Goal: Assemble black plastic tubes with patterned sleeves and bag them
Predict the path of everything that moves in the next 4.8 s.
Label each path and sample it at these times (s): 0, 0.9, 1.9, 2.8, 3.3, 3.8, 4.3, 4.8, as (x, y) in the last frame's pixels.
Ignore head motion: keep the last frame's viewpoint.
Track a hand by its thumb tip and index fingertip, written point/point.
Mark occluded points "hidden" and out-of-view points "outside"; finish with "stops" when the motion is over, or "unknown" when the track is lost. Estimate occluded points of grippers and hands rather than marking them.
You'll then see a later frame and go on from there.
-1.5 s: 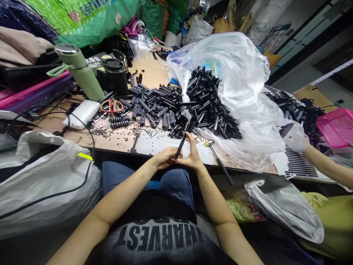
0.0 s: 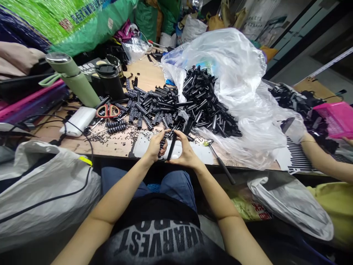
small hammer with yellow-green head: (221, 162) (221, 162) (192, 154) (214, 151) (215, 153) (217, 156) stops
black-and-white patterned sleeve: (162, 145) (169, 153) (168, 145) hidden hidden hidden hidden hidden
black plastic tube: hidden hidden hidden hidden hidden (168, 105) (164, 132) (164, 138)
black-and-white patterned sleeve: hidden hidden hidden hidden hidden (142, 101) (156, 133) (157, 133)
left hand: (166, 131)/(170, 130) (174, 137)/(176, 144) (171, 148)/(175, 143) (70, 141)/(59, 129) (138, 105)/(138, 102) (146, 105)/(144, 101) (161, 140)/(160, 139) (165, 134)/(162, 133)
right hand: (167, 162)/(175, 131) (167, 163)/(175, 137) (195, 156)/(195, 162) (217, 153)/(216, 157) (215, 153)/(218, 151) (172, 113)/(169, 114) (165, 134)/(161, 136) (165, 147)/(162, 123)

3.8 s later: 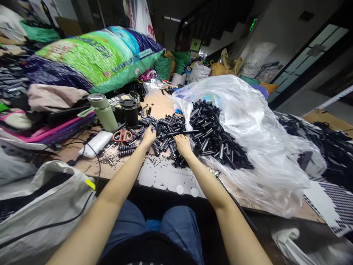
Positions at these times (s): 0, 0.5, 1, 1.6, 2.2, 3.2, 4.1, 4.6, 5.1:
black plastic tube: (175, 134) (170, 161) (169, 167) (173, 169) (182, 182) (180, 181) (164, 178) (180, 173) (178, 175)
black-and-white patterned sleeve: (153, 129) (162, 162) (163, 162) (163, 164) (167, 171) (160, 173) (161, 181) (178, 175) (172, 176)
left hand: (156, 133)/(154, 129) (167, 170)/(165, 168) (171, 164)/(168, 161) (168, 158)/(171, 159) (161, 177)/(162, 170) (163, 160)/(166, 160) (165, 159)/(169, 169) (180, 179)/(181, 167) (169, 180)/(179, 175)
right hand: (179, 142)/(176, 142) (171, 164)/(167, 165) (170, 176)/(169, 151) (168, 178)/(177, 157) (176, 189)/(188, 170) (170, 195)/(185, 168) (160, 191)/(166, 162) (178, 176)/(182, 163) (216, 191)/(219, 188)

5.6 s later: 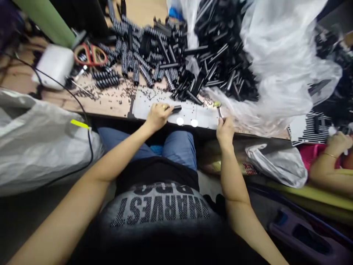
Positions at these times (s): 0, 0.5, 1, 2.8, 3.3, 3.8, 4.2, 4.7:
small hammer with yellow-green head: (221, 116) (186, 116) (197, 110) hidden (202, 110) (205, 113) (201, 114) (186, 110)
black plastic tube: (175, 109) (173, 106) (175, 110) (178, 109) (177, 106) (179, 107) (179, 113) (168, 116)
black-and-white patterned sleeve: (168, 109) (166, 109) (169, 111) (173, 110) (170, 107) (173, 108) (169, 112) (164, 117)
left hand: (170, 114)/(174, 108) (169, 114)/(176, 108) (167, 112)/(174, 107) (172, 114)/(176, 109) (172, 110)/(176, 105) (173, 110)/(178, 104) (181, 118)/(182, 108) (189, 123)/(184, 107)
right hand: (220, 118)/(219, 121) (192, 119)/(193, 124) (200, 114)/(198, 122) unknown

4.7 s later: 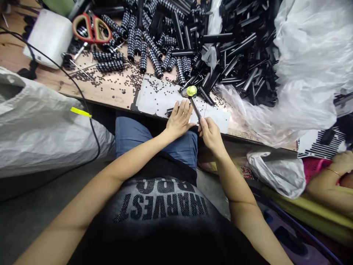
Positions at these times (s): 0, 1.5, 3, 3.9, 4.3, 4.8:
small hammer with yellow-green head: (197, 112) (229, 101) (227, 110) (224, 114) stops
black plastic tube: (174, 111) (179, 90) hidden hidden hidden hidden
black plastic tube: hidden hidden hidden hidden (232, 36) (193, 107)
black-and-white patterned sleeve: hidden hidden (160, 49) (172, 92) (162, 92) (182, 96)
left hand: (196, 122)/(193, 104) (168, 95)/(175, 86) (161, 48)/(155, 42) (180, 93)/(177, 88) (173, 93)/(170, 89) (198, 107)/(186, 107)
right hand: (202, 118)/(199, 126) (230, 113)/(226, 122) (222, 108)/(226, 106) (219, 39)/(220, 38) (228, 34)/(232, 32) (191, 91)/(191, 73)

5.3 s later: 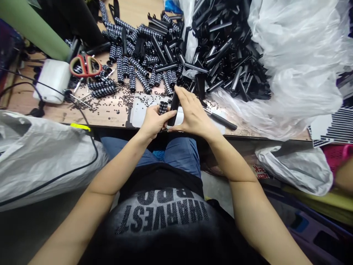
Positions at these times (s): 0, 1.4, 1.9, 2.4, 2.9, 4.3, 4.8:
small hammer with yellow-green head: (215, 117) (215, 117) (215, 117) (215, 117) (215, 117) (172, 128) (192, 111)
black plastic tube: (174, 109) (187, 127) (175, 120) (169, 118) (178, 114) hidden (161, 118)
black-and-white patterned sleeve: (163, 108) (161, 109) (164, 116) (165, 119) (174, 115) hidden (161, 119)
left hand: (178, 110)/(170, 112) (158, 94)/(162, 92) (165, 94)/(175, 99) (170, 92)/(176, 104) (179, 117)/(179, 104) (181, 125)/(179, 109) (177, 115)/(180, 109)
right hand: (169, 125)/(170, 87) (179, 146)/(192, 109) (166, 148)/(180, 96) (162, 142)/(169, 96) (171, 123)/(180, 102) (176, 133)/(179, 140) (196, 122)/(195, 131)

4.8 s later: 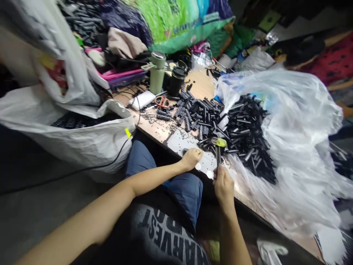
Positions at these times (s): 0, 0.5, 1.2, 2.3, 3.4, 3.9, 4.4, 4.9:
small hammer with yellow-green head: (219, 158) (215, 164) (224, 171) (224, 167) (225, 174) stops
black plastic tube: (186, 152) (142, 108) hidden hidden hidden hidden hidden hidden
black plastic tube: hidden hidden hidden hidden (191, 103) (179, 117) (195, 155) (209, 168)
left hand: (199, 156)/(202, 153) (149, 111)/(147, 105) (180, 103)/(179, 103) (191, 102)/(189, 101) (193, 98)/(190, 102) (175, 112)/(175, 116) (191, 160)/(194, 158) (191, 130)/(188, 128)
right hand: (220, 167)/(213, 174) (216, 168)/(216, 172) (216, 168)/(219, 166) (217, 169)/(222, 164) (206, 133)/(211, 129) (183, 125)/(189, 117) (201, 153)/(188, 152) (202, 171)/(216, 160)

